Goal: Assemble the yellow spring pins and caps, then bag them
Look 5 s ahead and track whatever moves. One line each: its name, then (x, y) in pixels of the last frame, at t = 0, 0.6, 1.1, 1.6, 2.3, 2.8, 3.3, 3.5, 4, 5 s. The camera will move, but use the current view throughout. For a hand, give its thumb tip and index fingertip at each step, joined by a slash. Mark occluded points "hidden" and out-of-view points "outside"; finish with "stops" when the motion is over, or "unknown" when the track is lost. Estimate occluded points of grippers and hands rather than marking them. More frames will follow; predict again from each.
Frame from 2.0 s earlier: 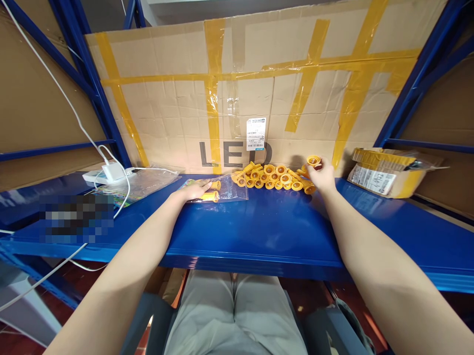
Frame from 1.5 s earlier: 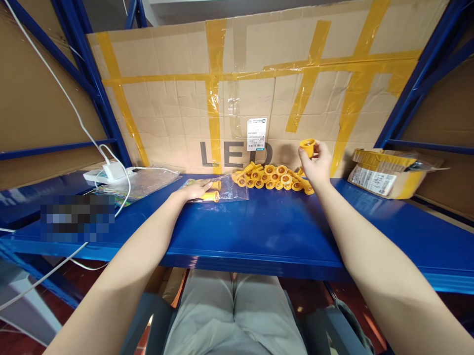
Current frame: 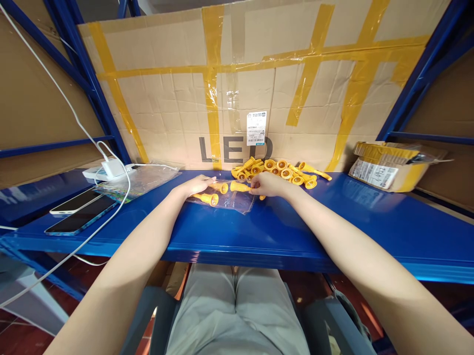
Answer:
yellow horn-shaped plastic pin: (244, 188) (238, 187) (230, 183) (226, 183) (226, 180) (225, 181) (232, 184) stops
left hand: (218, 178)/(217, 186) (217, 175)/(216, 178) (215, 176)/(212, 174) (214, 177)/(208, 177) (219, 177)/(212, 174) (217, 175)/(211, 172) unknown
right hand: (252, 192)/(254, 194) (245, 191)/(244, 190) (243, 189)/(240, 187) (244, 190)/(236, 186) (240, 183)/(240, 182) (238, 191)/(238, 181) (237, 190)/(237, 185) (237, 192)/(236, 188) (241, 181)/(239, 179) (321, 176)/(320, 171)

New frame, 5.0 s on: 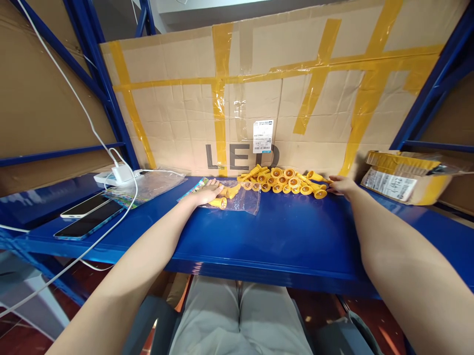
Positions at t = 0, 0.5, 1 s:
yellow horn-shaped plastic pin: (320, 177) (323, 179) (313, 146)
right hand: (331, 185)/(330, 180) (330, 184)/(330, 184) (315, 155)/(313, 152)

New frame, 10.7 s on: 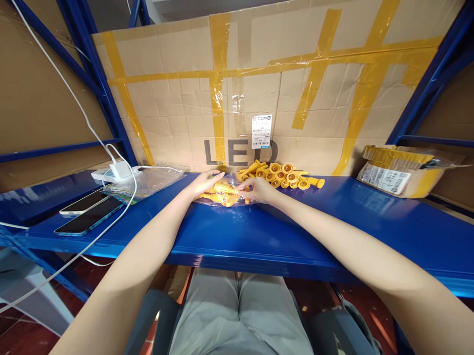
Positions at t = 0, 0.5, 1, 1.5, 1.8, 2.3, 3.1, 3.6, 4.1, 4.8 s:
clear plastic bag with colorful header: (224, 191) (224, 191) (223, 193) (222, 193) (220, 192) (220, 191) (219, 191) (213, 189) (217, 191) (231, 199)
left hand: (226, 172)/(225, 174) (231, 179)/(228, 181) (221, 173)/(220, 172) (219, 171)/(223, 181) (214, 169)/(222, 181) unknown
right hand: (239, 194)/(236, 193) (237, 189)/(237, 185) (234, 192)/(234, 190) (234, 193)/(239, 193) (232, 193)/(238, 192) (231, 192)/(241, 188) (234, 186)/(237, 190) (232, 195)/(233, 198) (247, 184)/(251, 187) (251, 181)/(259, 179)

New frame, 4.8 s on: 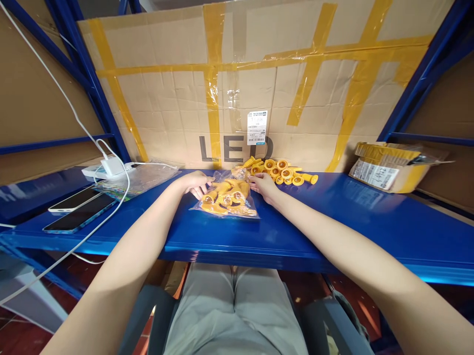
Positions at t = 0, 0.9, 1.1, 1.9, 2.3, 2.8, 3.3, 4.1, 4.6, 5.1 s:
clear plastic bag with colorful header: (226, 195) (227, 200) (229, 201) (230, 204) (223, 206) (226, 207) (225, 207) (285, 136) (339, 176) (335, 176)
left hand: (215, 180)/(212, 187) (214, 181)/(213, 178) (219, 181)/(216, 178) (217, 186)/(218, 183) (208, 184)/(214, 186) (214, 178)/(220, 183) (214, 174)/(221, 178) (205, 166)/(211, 164) (206, 169)/(213, 166) (206, 172)/(213, 167)
right hand: (246, 177)/(254, 176) (251, 180)/(251, 177) (249, 177)/(249, 177) (256, 186)/(254, 185) (244, 178)/(253, 190) (243, 187)/(248, 192) (237, 183)/(233, 184) (313, 136)/(307, 132) (343, 173)/(348, 163) unknown

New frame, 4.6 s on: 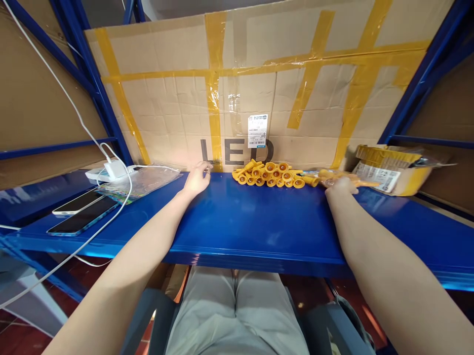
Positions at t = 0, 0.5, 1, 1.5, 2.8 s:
empty clear plastic bag: hidden hidden (152, 180) (152, 180) (188, 160)
left hand: (208, 172)/(214, 169) (208, 175)/(214, 170) (196, 182)/(194, 170) (184, 187)/(176, 181) (200, 166)/(209, 152)

